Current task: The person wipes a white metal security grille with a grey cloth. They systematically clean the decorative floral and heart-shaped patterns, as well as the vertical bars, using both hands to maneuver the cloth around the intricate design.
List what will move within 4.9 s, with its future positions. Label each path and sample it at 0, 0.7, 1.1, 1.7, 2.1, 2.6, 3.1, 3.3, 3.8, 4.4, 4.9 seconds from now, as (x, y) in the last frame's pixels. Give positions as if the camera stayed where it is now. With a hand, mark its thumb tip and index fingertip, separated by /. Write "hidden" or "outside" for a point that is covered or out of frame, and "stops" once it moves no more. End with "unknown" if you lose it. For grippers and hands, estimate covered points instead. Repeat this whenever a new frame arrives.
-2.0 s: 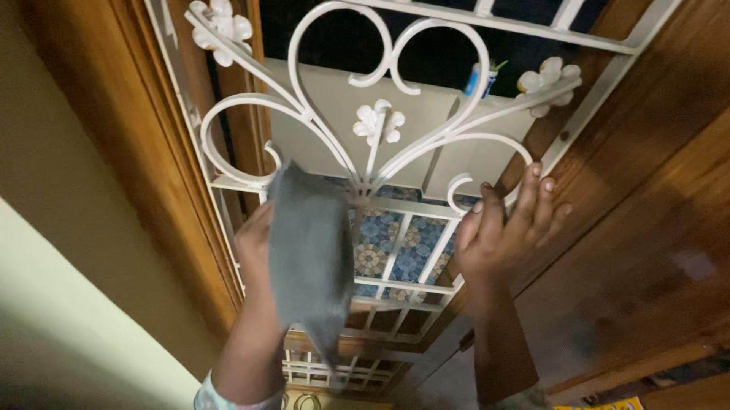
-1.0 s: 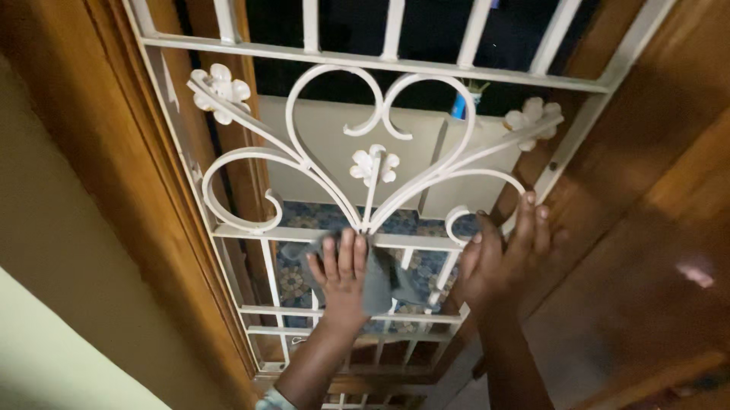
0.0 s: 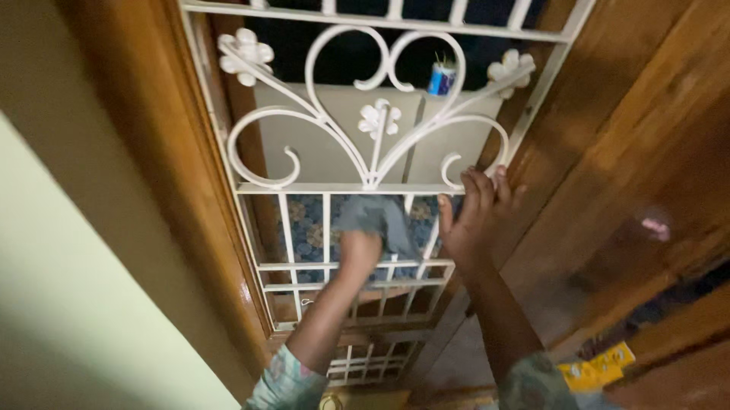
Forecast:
grey cloth: (376, 223) (370, 225) (367, 242) (362, 255) (363, 269) (392, 253) (402, 238) (406, 238) (401, 251) (390, 275) (384, 315)
left hand: (373, 240)/(375, 233) (380, 223)/(382, 216) (375, 239)/(384, 240) (362, 256)/(366, 253) (358, 277)/(365, 264) (406, 251)/(408, 245) (421, 235)/(417, 228) (425, 235)/(422, 229) (415, 250)/(410, 240) (394, 281)/(390, 266) (399, 307)/(400, 292)
right hand: (440, 194)/(462, 176) (439, 202)/(458, 183) (436, 203)/(456, 181) (436, 208)/(460, 178) (442, 210)/(459, 183) (442, 213)/(455, 186) (439, 211)/(453, 185) (438, 211)/(455, 185) (441, 210)/(456, 184) (433, 221)/(457, 190) (415, 309)/(411, 305)

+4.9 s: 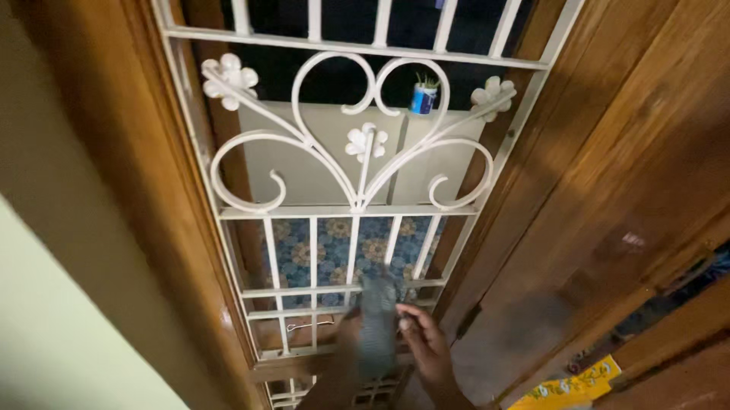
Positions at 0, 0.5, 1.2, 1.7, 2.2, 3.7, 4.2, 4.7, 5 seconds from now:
grey cloth: (376, 319) (412, 310) (442, 256) (445, 252) (412, 261) (560, 104) (504, 171) (402, 334) (386, 359)
left hand: (391, 311)/(392, 295) (399, 342)/(427, 333) (311, 151)/(278, 122) (300, 147)/(278, 124) (288, 139)/(274, 111) (270, 150)/(266, 131) (272, 158)/(266, 137) (313, 253)/(293, 215) (338, 337)/(345, 318)
right hand: (408, 312)/(404, 306) (400, 307)/(408, 293) (417, 229)/(427, 222) (417, 229)/(423, 230) (406, 239)/(414, 240) (538, 94)/(555, 73) (483, 171)/(491, 148) (398, 311)/(391, 286) (377, 335)/(371, 313)

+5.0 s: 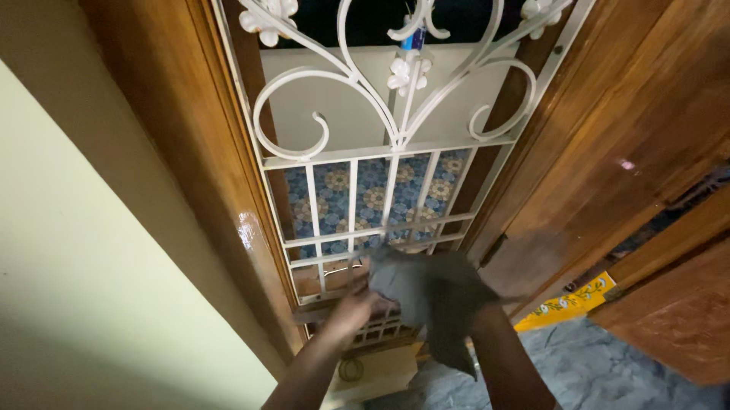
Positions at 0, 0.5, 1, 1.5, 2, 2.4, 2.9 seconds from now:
grey cloth: (431, 296) (417, 299) (373, 252) (393, 114) (415, 99) (424, 102) (415, 128)
left hand: (374, 286)/(376, 270) (364, 289)/(382, 290) (406, 261)/(396, 235) (407, 119)/(393, 93) (405, 84)/(397, 68) (413, 78)/(419, 45) (416, 129)/(429, 109)
right hand: (421, 276)/(412, 258) (399, 289)/(386, 279) (483, 173)/(493, 156) (496, 132)/(534, 95) (490, 144)/(510, 115) (493, 140)/(512, 112) (505, 133)/(511, 116)

